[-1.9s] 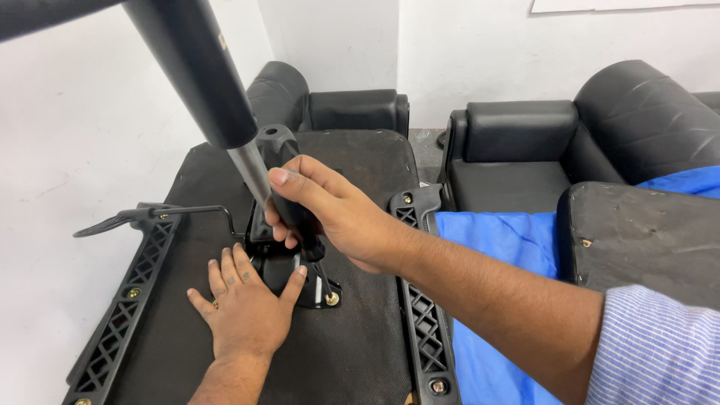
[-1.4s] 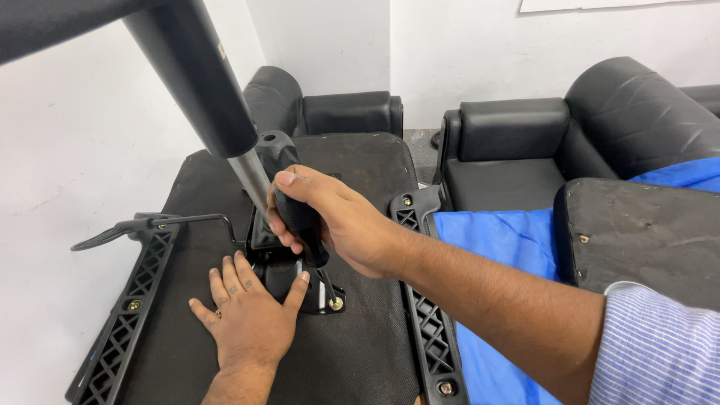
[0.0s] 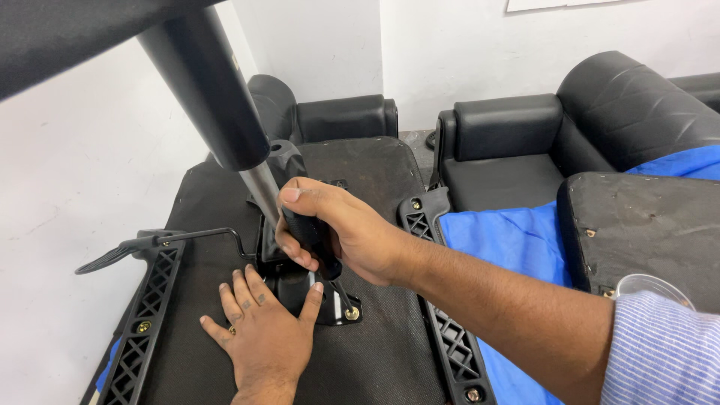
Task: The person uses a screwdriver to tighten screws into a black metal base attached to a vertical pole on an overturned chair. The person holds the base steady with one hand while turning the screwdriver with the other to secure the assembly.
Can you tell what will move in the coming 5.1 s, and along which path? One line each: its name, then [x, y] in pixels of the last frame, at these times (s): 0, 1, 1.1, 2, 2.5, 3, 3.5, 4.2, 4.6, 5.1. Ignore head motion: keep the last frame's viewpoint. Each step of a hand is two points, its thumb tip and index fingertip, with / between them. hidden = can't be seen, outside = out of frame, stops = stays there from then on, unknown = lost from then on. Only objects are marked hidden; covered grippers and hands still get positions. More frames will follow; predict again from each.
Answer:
black-handled screwdriver: [324, 254] [326, 257] [329, 257] [338, 257] [341, 248] [330, 257] [336, 248] [331, 258] [328, 256] [333, 262]
right hand: [289, 186]/[290, 222] [300, 178]/[297, 216] [309, 173]/[298, 215] [329, 174]/[316, 230] [340, 160]/[320, 202] [324, 168]/[308, 234] [338, 161]/[309, 197] [317, 171]/[313, 234] [322, 172]/[296, 215] [317, 182]/[321, 238]

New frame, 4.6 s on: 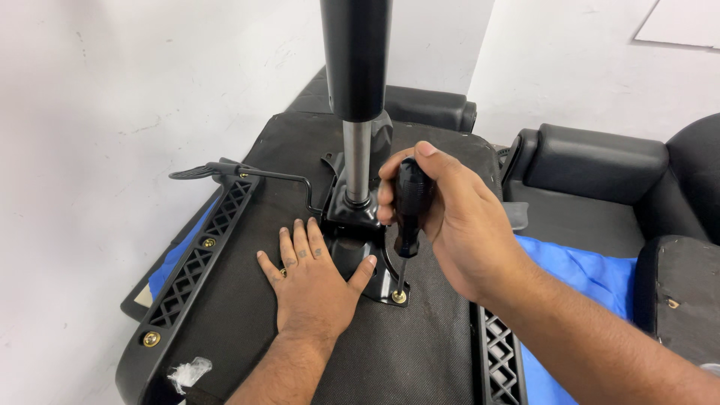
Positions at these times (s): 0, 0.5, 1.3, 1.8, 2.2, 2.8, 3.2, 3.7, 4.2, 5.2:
right hand: [429, 145]/[388, 180] [424, 152]/[410, 208] [424, 143]/[384, 189] [419, 145]/[382, 197] [423, 133]/[388, 176] [422, 139]/[388, 182] [435, 135]/[400, 167] [427, 139]/[406, 192] [420, 146]/[385, 181] [423, 147]/[387, 183]

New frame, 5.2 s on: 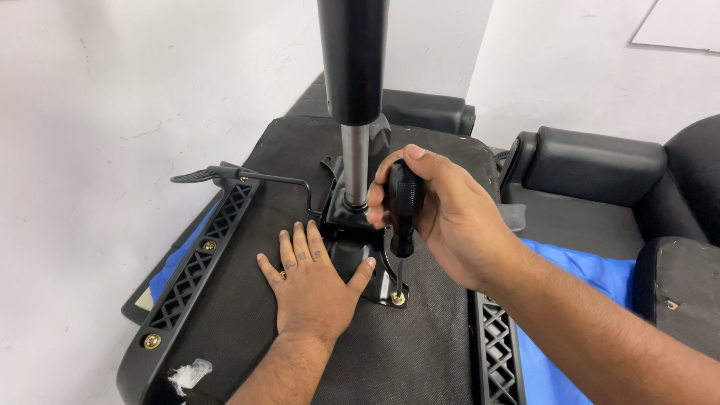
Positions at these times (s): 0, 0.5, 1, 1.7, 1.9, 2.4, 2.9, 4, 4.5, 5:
black-handled screwdriver: [403, 228] [404, 233] [405, 229] [404, 231] [414, 232] [422, 205] [403, 138] [283, 118] [446, 213] [449, 225]
left hand: [370, 264]/[307, 229] [370, 265]/[307, 229] [369, 263]/[307, 226] [371, 262]/[306, 226] [369, 262]/[306, 223] [370, 263]/[306, 222] [373, 267]/[312, 224] [369, 268]/[307, 226] [354, 266]/[309, 219] [359, 292]/[313, 222]
right hand: [418, 151]/[384, 186] [410, 156]/[383, 203] [423, 141]/[387, 185] [420, 144]/[384, 186] [440, 137]/[388, 182] [404, 237]/[389, 237] [419, 199]/[378, 128] [284, 176]/[288, 109] [438, 229]/[431, 217] [434, 247]/[432, 225]

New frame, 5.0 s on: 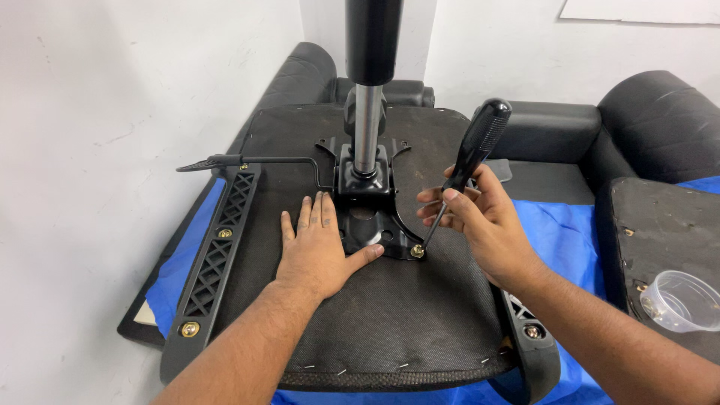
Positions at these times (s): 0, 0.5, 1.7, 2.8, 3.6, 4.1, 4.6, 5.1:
black-handled screwdriver: [462, 172] [457, 174] [454, 177] [451, 181] [440, 176] [442, 176] [444, 175] [454, 183]
left hand: [381, 251]/[326, 194] [385, 249]/[325, 192] [395, 258]/[333, 199] stops
right hand: [452, 193]/[446, 175] [448, 191]/[439, 175] [444, 192]/[442, 170] [438, 196]/[439, 170] [425, 192]/[428, 178] [436, 192]/[439, 157] [441, 175]/[457, 131] [441, 140]/[445, 125]

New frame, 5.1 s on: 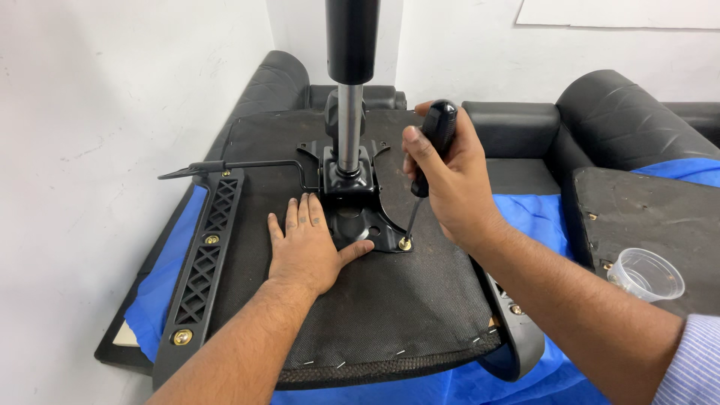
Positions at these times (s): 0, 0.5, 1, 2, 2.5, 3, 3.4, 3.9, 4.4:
black-handled screwdriver: [425, 171] [422, 175] [419, 174] [418, 174] [417, 175] [417, 180] [411, 176] [422, 177] [421, 172]
left hand: [373, 246]/[312, 196] [372, 246]/[311, 196] [372, 245]/[311, 195] [375, 247]/[301, 180] [377, 252]/[307, 187] stops
right hand: [410, 131]/[413, 118] [450, 98]/[418, 133] [448, 101]/[412, 137] [445, 94]/[407, 131] [449, 95]/[404, 143] [434, 106]/[411, 143] [426, 98]/[395, 141] [437, 102]/[417, 138] [444, 89]/[420, 123]

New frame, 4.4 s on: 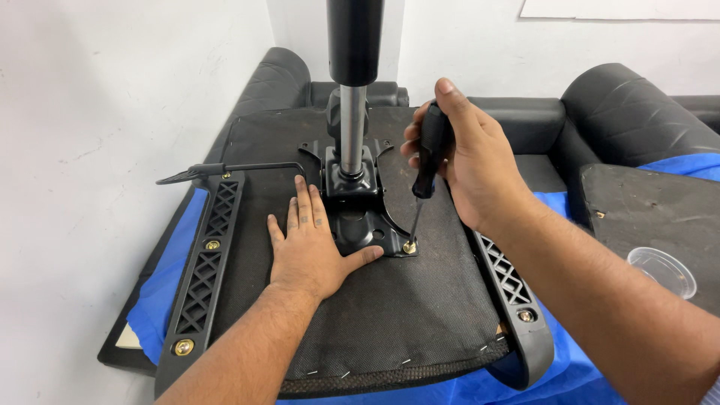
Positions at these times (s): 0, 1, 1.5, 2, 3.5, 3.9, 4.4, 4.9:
right hand: [450, 87]/[424, 123] [433, 91]/[400, 131] [448, 95]/[415, 136] [463, 84]/[424, 134] [444, 92]/[404, 130] [451, 90]/[409, 149] [457, 86]/[410, 134] [441, 91]/[406, 137]

